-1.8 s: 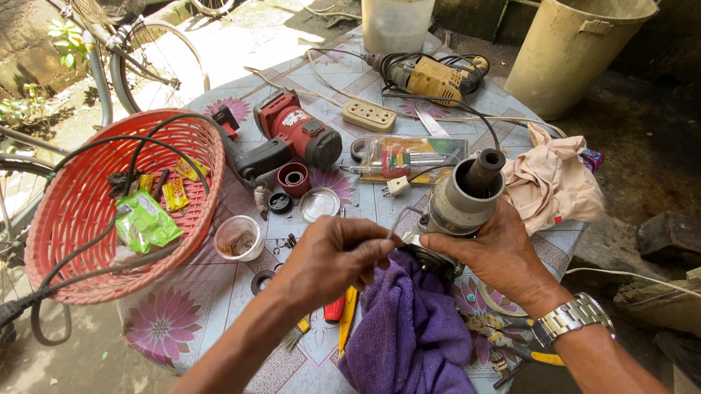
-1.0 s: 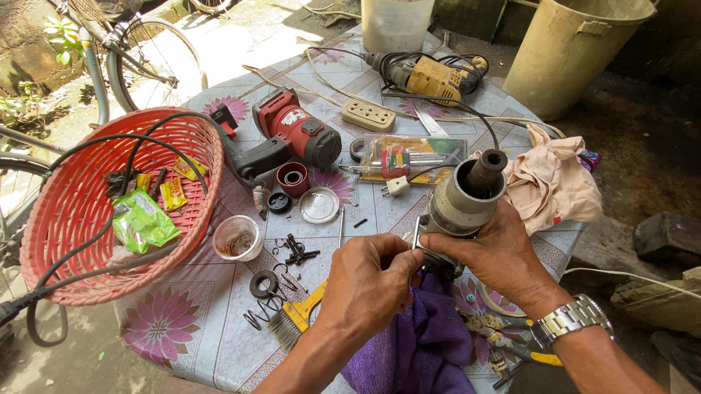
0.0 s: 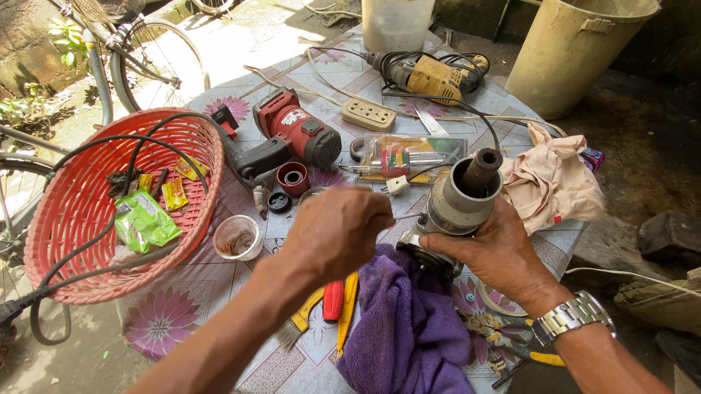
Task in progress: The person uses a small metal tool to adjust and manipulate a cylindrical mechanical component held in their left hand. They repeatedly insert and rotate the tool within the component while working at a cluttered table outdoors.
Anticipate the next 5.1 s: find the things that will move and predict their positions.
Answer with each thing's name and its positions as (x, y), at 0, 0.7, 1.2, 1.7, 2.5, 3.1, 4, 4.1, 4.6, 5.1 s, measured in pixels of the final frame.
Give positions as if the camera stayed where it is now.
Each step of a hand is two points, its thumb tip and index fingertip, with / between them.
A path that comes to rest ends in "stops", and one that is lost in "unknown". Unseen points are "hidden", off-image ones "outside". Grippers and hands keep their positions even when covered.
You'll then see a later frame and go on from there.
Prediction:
silver L-shaped hex key: (399, 219) (431, 184) (428, 169) (382, 202) (411, 240) (424, 260) (431, 264) (435, 264) (441, 264) (449, 255)
left hand: (386, 219)/(380, 228) (424, 167)/(434, 172) (430, 152)/(431, 160) (380, 228)/(374, 230) (411, 252)/(419, 264) (426, 256)/(433, 268) (432, 250)/(442, 263) (435, 247)/(446, 262) (434, 244)/(450, 265) (445, 236)/(461, 258)
right hand: (424, 244)/(441, 205) (426, 240)/(438, 202) (423, 241)/(435, 205) (423, 241)/(437, 200) (424, 244)/(436, 213) (424, 242)/(436, 214) (429, 237)/(437, 215) (430, 237)/(440, 212) (434, 237)/(448, 207) (439, 242)/(443, 217)

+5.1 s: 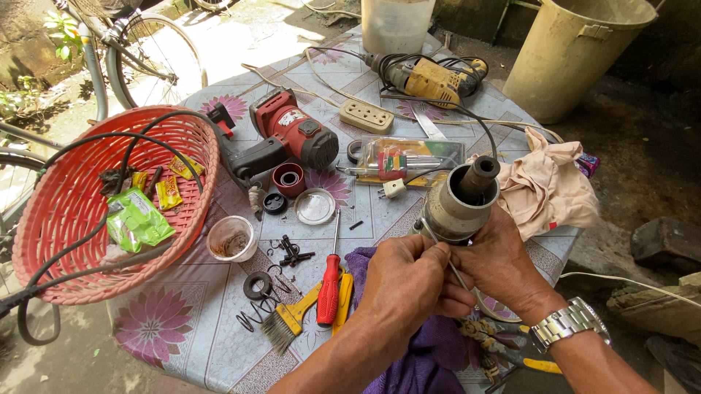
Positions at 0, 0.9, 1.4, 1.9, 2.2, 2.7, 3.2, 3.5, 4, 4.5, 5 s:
silver L-shaped hex key: (447, 260) (423, 263) (420, 256) (402, 237) (397, 205) (424, 182) (422, 194) (425, 182) (425, 136) (405, 235) (402, 261)
left hand: (443, 242)/(459, 264) (425, 246)/(431, 274) (423, 248)/(423, 276) (397, 242)/(395, 258) (391, 200)/(367, 200) (441, 166)/(441, 149) (446, 163)/(434, 183) (442, 154)/(433, 178) (424, 115)/(425, 134) (395, 240)/(401, 252) (402, 250)/(413, 264)
right hand: (437, 247)/(441, 222) (427, 247)/(442, 218) (426, 249)/(439, 222) (421, 253)/(437, 218) (424, 251)/(437, 208) (423, 250)/(436, 205) (420, 251)/(434, 204) (420, 248)/(435, 208) (421, 247)/(434, 212) (419, 247)/(435, 213) (422, 248)/(434, 218)

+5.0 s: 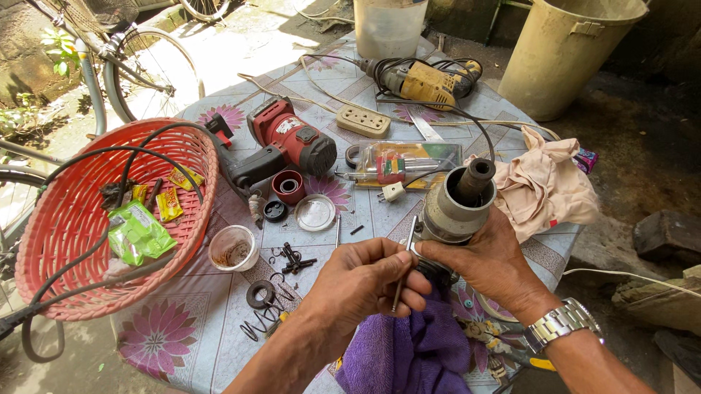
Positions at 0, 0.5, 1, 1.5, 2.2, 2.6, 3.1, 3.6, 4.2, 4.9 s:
silver L-shaped hex key: (404, 264) (413, 273) (386, 237) (381, 214) (422, 187) (391, 186) (421, 287) (408, 272) stops
left hand: (403, 253)/(415, 267) (417, 258)/(424, 273) (379, 241)/(383, 247) (349, 194)/(362, 207) (432, 151)/(426, 166) (369, 170)/(373, 184) (408, 300)/(415, 302) (410, 258)/(420, 266) (417, 256)/(428, 268) (417, 258)/(424, 265)

